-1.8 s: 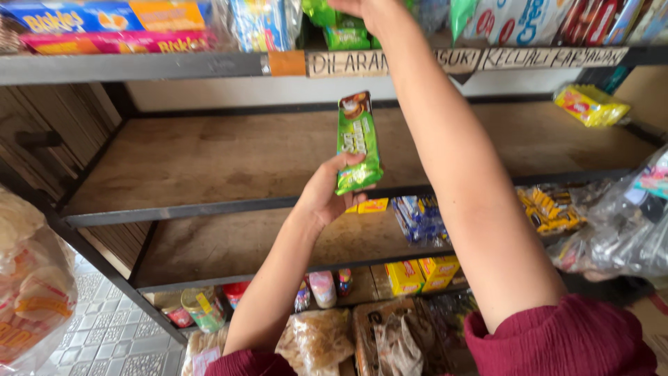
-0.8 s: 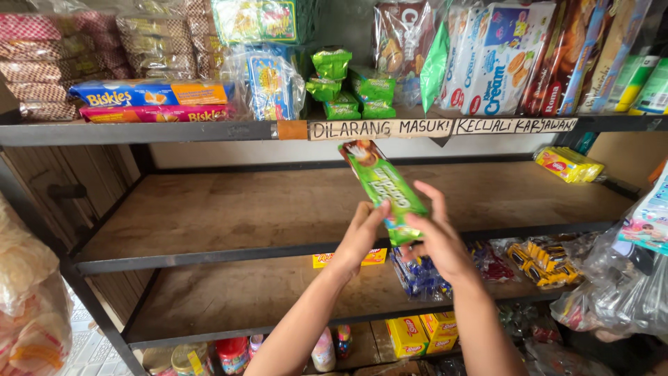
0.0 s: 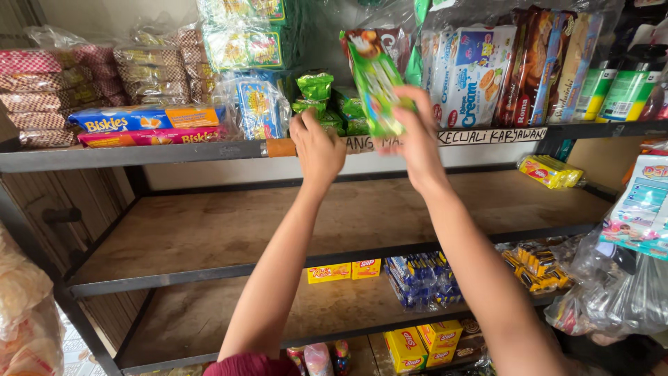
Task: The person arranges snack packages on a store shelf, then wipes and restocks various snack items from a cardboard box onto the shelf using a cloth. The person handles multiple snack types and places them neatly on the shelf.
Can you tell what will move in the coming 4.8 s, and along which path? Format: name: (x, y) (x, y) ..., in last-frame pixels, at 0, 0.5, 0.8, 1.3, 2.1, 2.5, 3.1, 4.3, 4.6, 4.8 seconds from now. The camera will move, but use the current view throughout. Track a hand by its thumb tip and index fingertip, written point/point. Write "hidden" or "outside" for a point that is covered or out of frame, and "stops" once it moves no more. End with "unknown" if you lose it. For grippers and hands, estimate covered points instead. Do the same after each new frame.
green Sari Gandum biscuit pack: (378, 84) (358, 83) (361, 87) (359, 88) (363, 87) (362, 88) (365, 86) hidden hidden hidden
green Sari Gandum biscuit pack: (314, 86) (315, 85) (331, 84) (331, 86) (330, 85) (330, 86) (332, 85) hidden hidden hidden
green Sari Gandum biscuit pack: (308, 107) (315, 104) (327, 108) (331, 111) (330, 111) (329, 111) (331, 111) hidden hidden hidden
left hand: (331, 130)/(311, 109) (317, 110)/(295, 100) (318, 103)/(304, 99) (316, 106)/(311, 104) (337, 134)/(307, 86) (337, 133)/(308, 90) (337, 133)/(310, 94) (339, 158)/(326, 118) (344, 205)/(329, 171) (315, 290)/(298, 264)
right hand: (400, 111)/(396, 92) (372, 64)/(367, 56) (368, 64)/(373, 60) (371, 63)/(371, 56) (378, 96)/(376, 74) (371, 119)/(388, 85) (377, 129)/(382, 82) (387, 136)/(384, 128) unknown

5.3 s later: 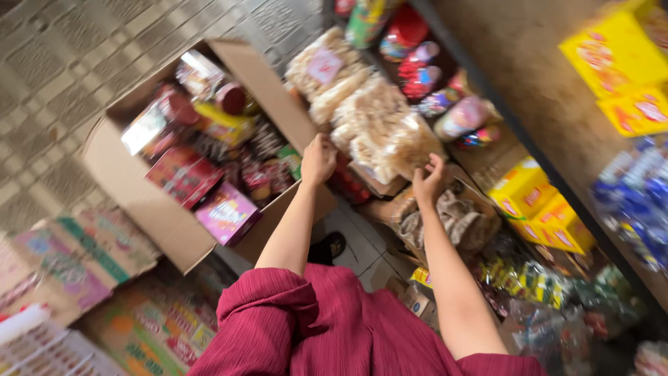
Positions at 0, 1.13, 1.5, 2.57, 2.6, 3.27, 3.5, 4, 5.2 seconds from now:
clear snack jar with red lid: (159, 122) (159, 122) (149, 128) (327, 150) (337, 152) (471, 188) (475, 187) (481, 177) (481, 177)
clear snack jar with red lid: (211, 81) (186, 62) (189, 61) (377, 160) (388, 166) (508, 220) (509, 216) (501, 221) (501, 221)
beige checked cloth: (451, 219) (451, 219) (451, 219) (451, 219) (451, 219) (451, 219) (451, 219) (446, 236) (374, 212)
left hand: (333, 146)/(330, 130) (199, 112)/(189, 87) (194, 114)/(186, 91) (335, 178)/(350, 136) (345, 183)/(361, 140) (465, 215)/(507, 188) (466, 218)/(515, 189) (486, 236)/(523, 231) (427, 178)/(439, 168)
right hand: (415, 159)/(431, 140) (205, 93)/(245, 79) (198, 89)/(240, 71) (365, 181)/(400, 151) (376, 186)/(412, 157) (490, 217)/(542, 208) (497, 207)/(546, 205) (444, 220)/(477, 246) (381, 236)/(394, 228)

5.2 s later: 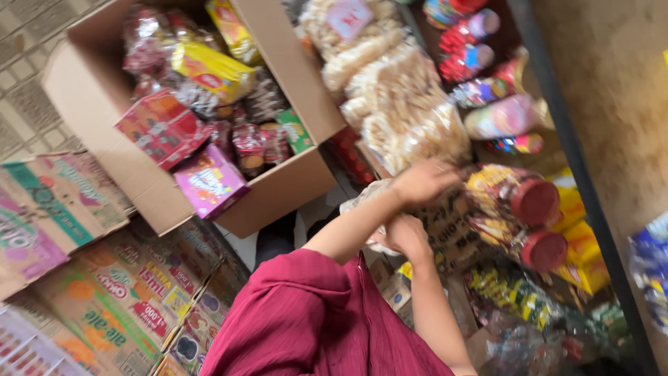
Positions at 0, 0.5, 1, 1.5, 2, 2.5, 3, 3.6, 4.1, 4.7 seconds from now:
beige checked cloth: (374, 214) (286, 128) (281, 102) (278, 96) (279, 102) (321, 239) (393, 310) (427, 292) (418, 293) (358, 253)
red and pink Pocky box bundle: (163, 128) (163, 128) (161, 121) (168, 123) (166, 125) (261, 104) (413, 200) (457, 234) (438, 238) (449, 227)
yellow wafer multipack: (213, 72) (213, 72) (213, 72) (209, 61) (220, 70) (328, 187) (416, 271) (456, 268) (450, 268) (450, 277)
left hand: (442, 186)/(459, 177) (242, 123)/(223, 121) (170, 97)/(102, 116) (172, 103)/(110, 114) (184, 115)/(116, 119) (287, 117)/(226, 83) (417, 230)/(408, 181) (460, 263)/(459, 222) (432, 270)/(438, 226) (357, 192)/(345, 178)
right hand: (377, 238)/(393, 230) (298, 150)/(307, 126) (225, 105)/(241, 51) (220, 95)/(203, 44) (226, 95)/(238, 53) (327, 210)/(358, 184) (418, 295)/(436, 296) (464, 279)/(462, 279) (453, 274)/(451, 279) (355, 243)/(365, 219)

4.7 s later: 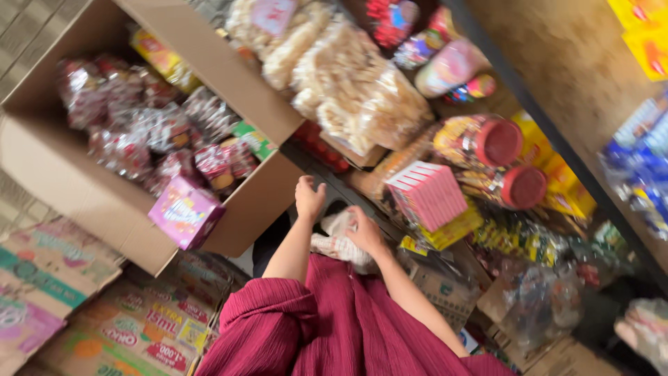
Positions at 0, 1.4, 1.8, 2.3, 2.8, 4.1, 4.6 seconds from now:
beige checked cloth: (342, 236) (248, 157) (249, 155) (237, 154) (240, 159) (509, 214) (532, 167)
clear bag of red snack packets: (120, 153) (120, 153) (127, 155) (125, 156) (116, 156) (460, 39) (494, 21)
clear bag of dark Superco biscuit packets: (162, 127) (164, 125) (174, 130) (167, 126) (153, 135) (521, 86) (608, 55)
clear bag of black and white snack packets: (210, 113) (210, 109) (213, 112) (200, 110) (196, 115) (589, 142) (636, 123)
left hand: (328, 178)/(313, 168) (142, 126)/(151, 148) (123, 141)/(168, 171) (122, 150)/(160, 165) (113, 169)/(142, 166) (446, 53)/(468, 51) outside
right hand: (339, 227)/(343, 202) (208, 107)/(224, 93) (212, 105)/(224, 103) (201, 104)/(209, 107) (197, 119)/(208, 123) (597, 173)/(582, 182) outside/(645, 120)

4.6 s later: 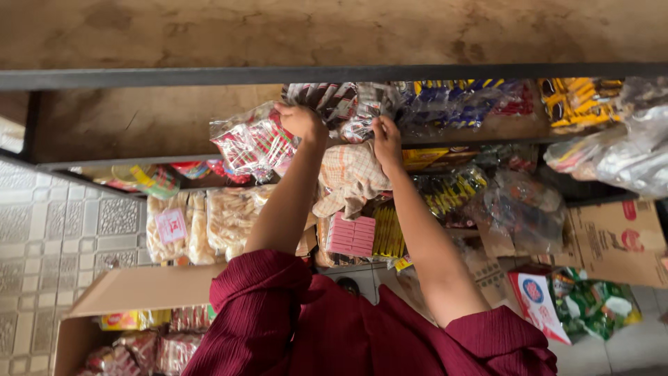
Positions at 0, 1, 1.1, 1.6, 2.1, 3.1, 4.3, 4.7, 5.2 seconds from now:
beige checked cloth: (350, 178) (395, 225) (396, 225) (400, 188) (417, 225) (548, 166) (571, 168) (487, 224) (582, 143)
clear bag of red snack packets: (253, 143) (257, 124) (256, 125) (352, 116) (431, 156) (511, 165) (508, 190) (511, 168) (505, 180)
clear bag of dark Superco biscuit packets: (318, 102) (338, 107) stops
left hand: (261, 93)/(277, 95) (291, 76)/(297, 85) (291, 76)/(295, 83) (351, 154)/(345, 168) (412, 218)/(403, 208) (495, 183)/(468, 159) (485, 198)/(463, 172) (455, 181)/(489, 189) (464, 181)/(478, 176)
right hand: (368, 104)/(367, 109) (405, 220)/(412, 220) (409, 216)/(412, 213) (439, 199)/(424, 170) (440, 180)/(429, 173) (534, 174)/(543, 178) (545, 185)/(553, 181) (473, 242)/(480, 236) (556, 160)/(563, 159)

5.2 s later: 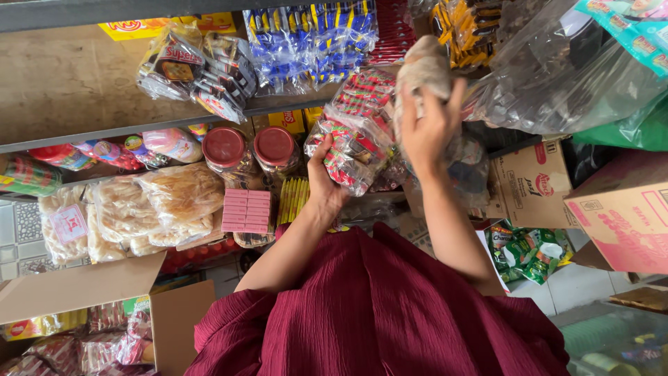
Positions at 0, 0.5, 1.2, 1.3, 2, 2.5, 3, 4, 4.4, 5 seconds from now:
beige checked cloth: (425, 75) (342, 173) (426, 79) (424, 81) (405, 144) (407, 91) (354, 142) (428, 105) (418, 99) (360, 148)
clear bag of red snack packets: (357, 127) (349, 107) (394, 165) (384, 160) (349, 116) (354, 137) (345, 118) (374, 150) (359, 146) (336, 106)
left hand: (328, 135)/(347, 128) (312, 134)/(348, 145) (353, 158)/(354, 137) (348, 155)/(347, 133) (338, 157)/(297, 112) (343, 181)/(328, 140) (346, 180)/(338, 147) (355, 172)/(342, 132) (349, 170)/(329, 128) (333, 154)/(308, 109)
right hand: (402, 98)/(411, 97) (326, 198)/(333, 191) (443, 69)/(430, 72) (438, 76)/(425, 77) (403, 155)/(405, 139) (396, 93)/(403, 88) (343, 159)/(351, 152) (409, 126)/(417, 106) (404, 124)/(414, 108) (358, 169)/(367, 171)

